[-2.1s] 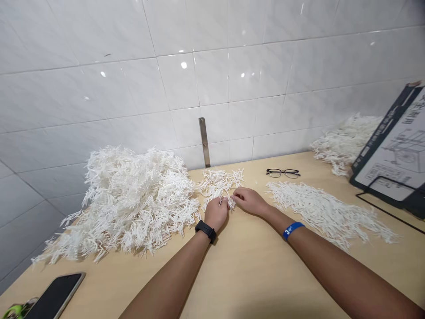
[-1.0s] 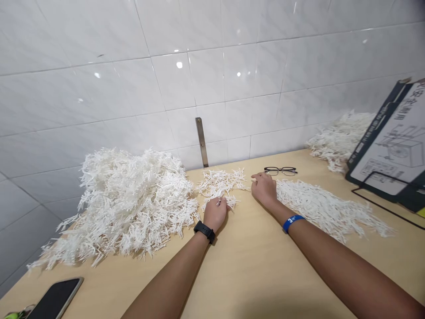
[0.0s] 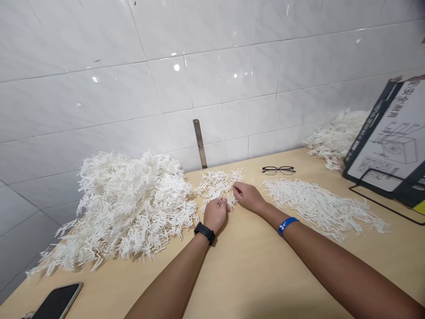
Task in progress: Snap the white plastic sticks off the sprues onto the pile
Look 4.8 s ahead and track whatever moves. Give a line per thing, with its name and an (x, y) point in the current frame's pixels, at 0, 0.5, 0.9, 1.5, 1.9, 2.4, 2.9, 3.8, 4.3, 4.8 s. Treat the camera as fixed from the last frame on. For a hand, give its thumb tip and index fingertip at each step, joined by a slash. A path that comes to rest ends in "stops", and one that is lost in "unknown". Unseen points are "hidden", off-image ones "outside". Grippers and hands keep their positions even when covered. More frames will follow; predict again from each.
left hand: (225, 198)/(228, 212) (223, 197)/(226, 211) (223, 197)/(225, 211) (222, 196)/(226, 208) (222, 195)/(226, 205) (221, 195)/(227, 202) (217, 194)/(224, 203) (223, 196)/(225, 205) (226, 201)/(226, 206) (226, 202)/(226, 208)
right hand: (235, 190)/(236, 195) (258, 181)/(253, 180) (251, 183)/(252, 178) (247, 180)/(242, 182) (227, 202)/(233, 204) (234, 192)/(241, 198) (254, 180)/(259, 187) (228, 200)/(231, 206) (233, 190)/(237, 198) (239, 185)/(241, 193)

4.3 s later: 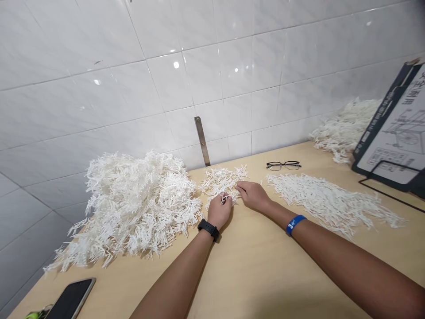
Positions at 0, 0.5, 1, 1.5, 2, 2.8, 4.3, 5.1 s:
left hand: (230, 198)/(230, 202) (231, 199)/(230, 205) (228, 194)/(231, 208) (230, 195)/(232, 209) (230, 194)/(232, 207) (223, 189)/(229, 202) (226, 191)/(229, 204) (217, 190)/(223, 200)
right hand: (237, 187)/(241, 194) (243, 182)/(245, 189) (238, 187)/(241, 194) (239, 184)/(241, 191) (241, 181)/(240, 188) (239, 186)/(239, 189) (230, 194)/(232, 198) (225, 195)/(229, 203)

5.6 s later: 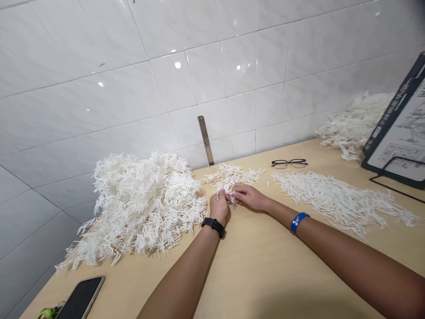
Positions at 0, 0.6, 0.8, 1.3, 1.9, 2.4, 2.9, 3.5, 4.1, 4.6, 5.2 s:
small white plastic sprue: (229, 195) (227, 194) (227, 194) (225, 193) (234, 195) (248, 200) (253, 205) (253, 209) (253, 211) (254, 215) (255, 209)
left hand: (222, 188)/(229, 200) (218, 185)/(224, 194) (219, 186)/(226, 194) (223, 186)/(228, 193) (236, 192)/(240, 200) (247, 198)/(250, 206) (252, 202)/(253, 213) (260, 212)/(260, 218) (259, 215)/(257, 222) (262, 220)/(257, 226) (259, 209)/(257, 220)
right hand: (232, 193)/(236, 202) (234, 191)/(240, 200) (250, 178)/(254, 188) (277, 192)/(268, 185) (260, 205)/(256, 210) (257, 210)/(254, 206) (255, 211)/(260, 212) (255, 214)/(264, 221) (258, 219)/(268, 226) (263, 223)/(274, 231) (259, 211)/(266, 220)

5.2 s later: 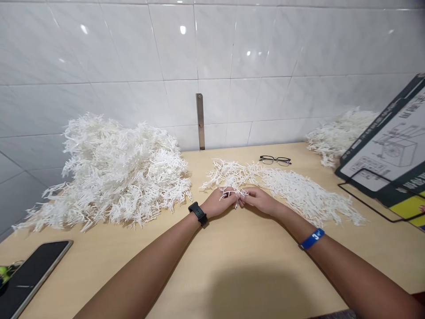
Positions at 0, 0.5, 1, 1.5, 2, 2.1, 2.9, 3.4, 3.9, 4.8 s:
small white plastic sprue: (236, 195) (240, 192) (242, 190) (238, 192) (237, 192) (236, 192) (224, 192) (225, 193) (235, 194) hidden
left hand: (240, 195)/(235, 205) (233, 197)/(232, 185) (246, 194)/(244, 182) (239, 194)/(236, 201) (239, 189)/(236, 200) (239, 189)/(235, 200) (231, 183)/(228, 192) (234, 184)/(233, 194) (239, 197)/(232, 204) (236, 166)/(239, 172)
right hand: (239, 197)/(244, 206) (241, 194)/(250, 199) (240, 192)/(246, 199) (239, 193)/(246, 201) (236, 195)/(238, 206) (236, 194)/(237, 207) (246, 187)/(252, 196) (265, 173)/(275, 184) (236, 197)/(243, 206) (247, 188)/(239, 176)

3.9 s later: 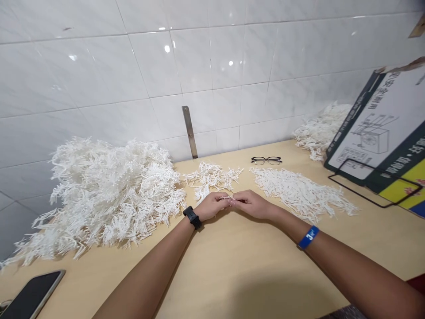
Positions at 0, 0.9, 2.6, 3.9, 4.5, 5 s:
large branched white plastic sprue: hidden hidden (109, 250) hidden (212, 220) (218, 229)
left hand: (233, 202)/(227, 210) (223, 173)/(227, 177) (89, 116)/(137, 129) unknown
right hand: (230, 202)/(238, 211) (240, 192)/(231, 181) unknown

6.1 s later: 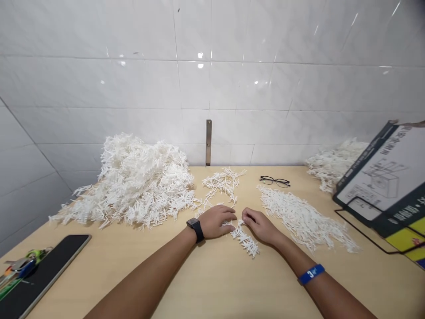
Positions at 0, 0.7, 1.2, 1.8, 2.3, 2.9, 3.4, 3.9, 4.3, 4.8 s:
large branched white plastic sprue: (238, 231) (239, 231) (240, 238) (236, 245) (241, 244) (230, 231) (230, 231) (244, 232) (244, 221) (232, 214)
left hand: (236, 229)/(238, 222) (238, 223)/(237, 227) (238, 228)/(235, 233) (238, 235)/(232, 239) (241, 232)/(239, 235) (181, 287)/(190, 272) (144, 315)/(154, 304) (244, 234)/(242, 236) (242, 235)/(244, 230) (229, 215)/(232, 215)
right hand: (242, 218)/(246, 224) (239, 218)/(240, 221) (235, 226)/(242, 233) (239, 226)/(245, 238) (248, 210)/(250, 222) (282, 269)/(273, 243) (284, 285)/(274, 267) (253, 247)/(247, 236) (251, 224)/(250, 221) (228, 212)/(232, 212)

